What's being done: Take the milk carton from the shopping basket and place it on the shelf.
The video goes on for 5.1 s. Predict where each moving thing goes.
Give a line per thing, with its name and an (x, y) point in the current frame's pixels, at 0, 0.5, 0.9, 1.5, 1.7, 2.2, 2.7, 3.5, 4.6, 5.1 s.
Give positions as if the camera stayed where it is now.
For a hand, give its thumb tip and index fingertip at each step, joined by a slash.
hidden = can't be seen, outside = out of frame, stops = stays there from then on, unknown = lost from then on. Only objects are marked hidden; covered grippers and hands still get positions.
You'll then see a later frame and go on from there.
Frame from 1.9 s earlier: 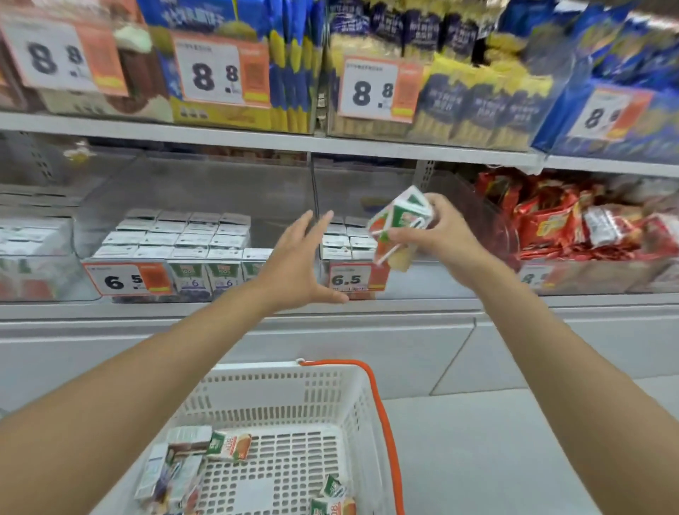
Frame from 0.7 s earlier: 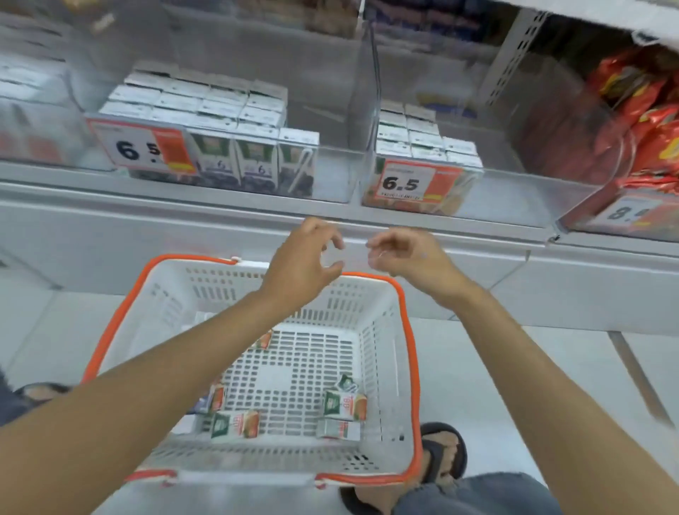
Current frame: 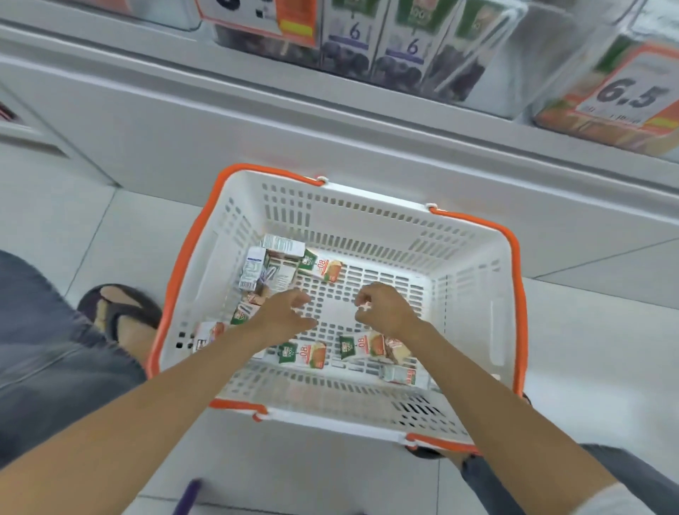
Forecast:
green and orange drink carton: (362, 346) (326, 314) (273, 314) (328, 269) (373, 233) (585, 103) outside hidden hidden hidden
green and orange drink carton: (301, 355) (301, 355) (299, 358) (375, 265) (441, 251) outside outside hidden hidden hidden
green and white apple drink carton: (397, 349) (397, 349) (397, 349) (397, 349) (397, 349) (397, 349) (397, 349) (397, 349) (336, 329) (365, 307)
green and orange drink carton: (398, 374) (398, 374) (398, 374) (398, 374) (398, 374) (398, 374) (398, 374) (398, 374) (393, 375) (350, 298)
left hand: (317, 323)/(311, 299) (320, 310)/(304, 306) (281, 316)/(281, 289) (344, 243)/(341, 249) (460, 257)/(417, 225) outside (649, 91)/outside (559, 146)/(582, 74) (352, 334)/(328, 307) (369, 285)/(336, 268)
right hand: (358, 315)/(354, 306) (323, 340)/(321, 318) (308, 368)/(306, 341) (379, 281)/(376, 264) (438, 261)/(426, 243) outside outside (600, 145)/(611, 140) (404, 395)/(388, 359) (378, 307)/(375, 285)

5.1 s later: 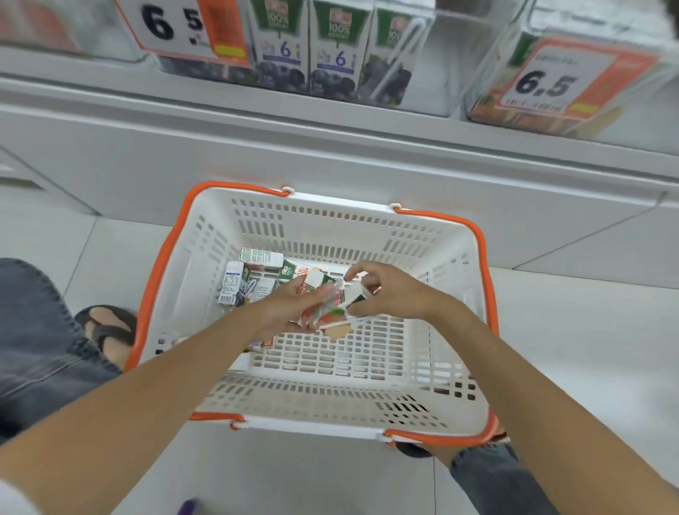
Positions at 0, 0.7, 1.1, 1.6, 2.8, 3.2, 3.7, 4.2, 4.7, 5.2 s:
green and white apple drink carton: (342, 311) (660, 79) outside (632, 95) hidden hidden hidden hidden hidden hidden
green and orange drink carton: (321, 303) outside outside outside hidden hidden hidden hidden hidden hidden
green and pink peach drink carton: hidden hidden hidden hidden (198, 341) (184, 269) (166, 273) (195, 248) (256, 31) outside
green and purple grape drink carton: (244, 333) (244, 333) (244, 333) (244, 333) (244, 333) (244, 333) (227, 331) (260, 263) outside outside
left hand: (336, 287)/(311, 275) (664, 182)/outside (570, 138)/(621, 13) (578, 142)/(621, 22) (182, 282)/(178, 267) (185, 289)/(168, 257) (166, 280)/(150, 256) (197, 260)/(189, 225) (266, 30)/outside outside
right hand: (347, 308)/(344, 288) outside outside (664, 60)/(660, 23) (189, 365)/(197, 330) (222, 264)/(223, 275) (214, 349)/(222, 326) (245, 257)/(251, 228) outside outside

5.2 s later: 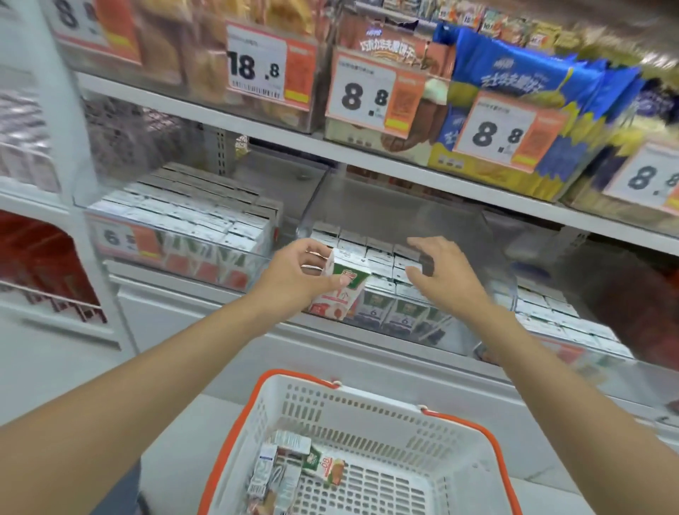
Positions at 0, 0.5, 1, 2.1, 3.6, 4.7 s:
green and pink peach drink carton: (339, 287) (259, 198) (276, 189) hidden hidden hidden
green and orange drink carton: (324, 466) (324, 466) (324, 466) (324, 466) (343, 458) (604, 310)
green and pink peach drink carton: (286, 486) (286, 486) (286, 486) (286, 486) (310, 461) (560, 335)
left hand: (350, 278)/(334, 256) (240, 226)/(231, 202) (235, 225)/(238, 204) (247, 412)/(239, 402) (322, 464)/(308, 452) (573, 338)/(572, 320)
right hand: (406, 267)/(404, 248) (250, 202)/(269, 184) (274, 192)/(277, 182) (274, 435)/(271, 423) (341, 480)/(350, 459) (604, 318)/(601, 304)

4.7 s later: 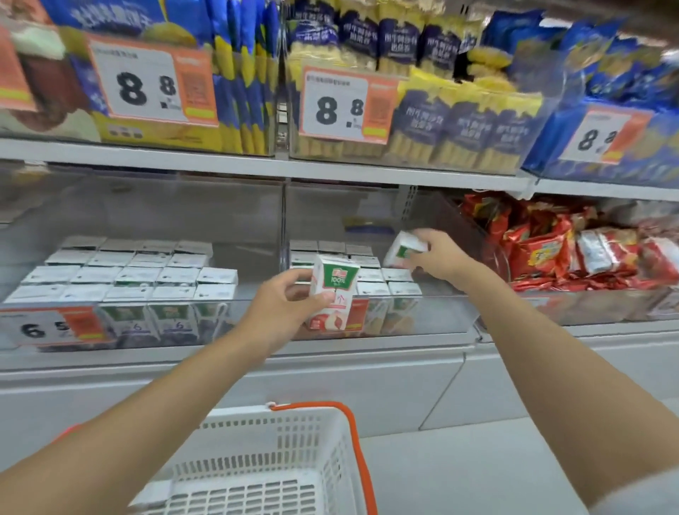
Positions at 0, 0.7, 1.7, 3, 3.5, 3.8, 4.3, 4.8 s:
green and pink peach drink carton: (333, 293) (187, 274) outside outside stops
green and orange drink carton: hidden hidden hidden outside outside outside (77, 405) (67, 304)
green and purple grape drink carton: outside outside outside outside outside outside (139, 390) (225, 247)
left hand: (331, 294)/(327, 275) (185, 277)/(183, 252) outside outside/(46, 511) outside outside (86, 403)/(97, 362) (65, 292)/(69, 276)
right hand: (402, 261)/(401, 248) (207, 267)/(196, 229) outside outside outside outside (149, 376)/(144, 372) (229, 243)/(246, 234)

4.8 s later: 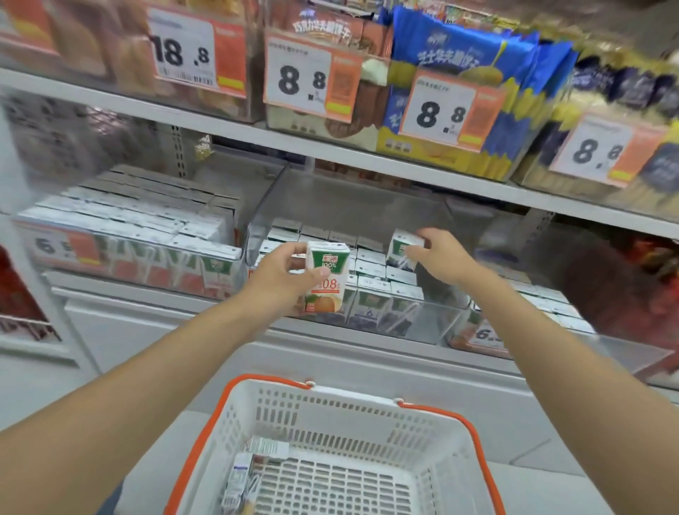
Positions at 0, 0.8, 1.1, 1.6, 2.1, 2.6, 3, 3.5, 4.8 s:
green and orange drink carton: (326, 278) (521, 295) (592, 274) (542, 288) hidden hidden hidden hidden hidden
green and purple grape drink carton: (403, 250) (400, 260) (399, 264) (399, 264) (399, 264) (399, 264) hidden hidden hidden
green and purple grape drink carton: (238, 481) (238, 481) (238, 481) (238, 481) (238, 481) (238, 481) (247, 477) (220, 447) (244, 399)
green and white apple drink carton: (250, 499) (250, 499) (250, 499) (250, 499) (250, 499) (250, 499) (250, 499) (250, 499) (293, 386)
left hand: (326, 269)/(323, 255) (518, 293)/(497, 265) (529, 313)/(469, 242) (506, 328)/(484, 239) (428, 380)/(424, 355) (195, 479)/(186, 460) (210, 460)/(201, 447) (222, 443)/(223, 422) (265, 408)/(251, 366)
right hand: (411, 248)/(418, 241) (528, 298)/(521, 269) (600, 288)/(606, 264) (544, 293)/(529, 278) (467, 350)/(462, 342) (241, 495)/(256, 468) (225, 507)/(242, 474) (245, 456)/(236, 447) (295, 409)/(300, 344)

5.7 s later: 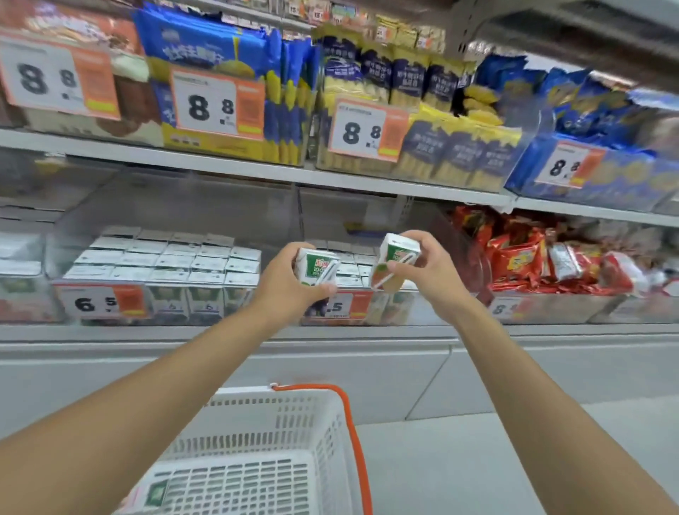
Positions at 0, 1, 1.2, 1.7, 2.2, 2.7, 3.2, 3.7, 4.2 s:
green and purple grape drink carton: (316, 278) (312, 288) (261, 266) (244, 235) (241, 245) (241, 245) hidden hidden hidden
green and white apple drink carton: (394, 262) (424, 295) (424, 295) (424, 295) (424, 295) hidden hidden hidden hidden
green and pink peach drink carton: (143, 496) (143, 496) (143, 496) (143, 496) (143, 496) (143, 496) (134, 496) (2, 331) (16, 229)
left hand: (334, 290)/(319, 259) (327, 301)/(282, 229) (275, 289)/(227, 215) (193, 280)/(193, 248) (189, 291)/(170, 264) (54, 504)/(50, 455) (53, 512)/(41, 467) (11, 363)/(12, 326) outside
right hand: (389, 269)/(397, 244) (316, 285)/(308, 255) (264, 268)/(260, 256) (240, 236)/(247, 216) (193, 259)/(211, 226) (131, 474)/(141, 448) outside/(140, 480) (9, 340)/outside (21, 220)/(19, 206)

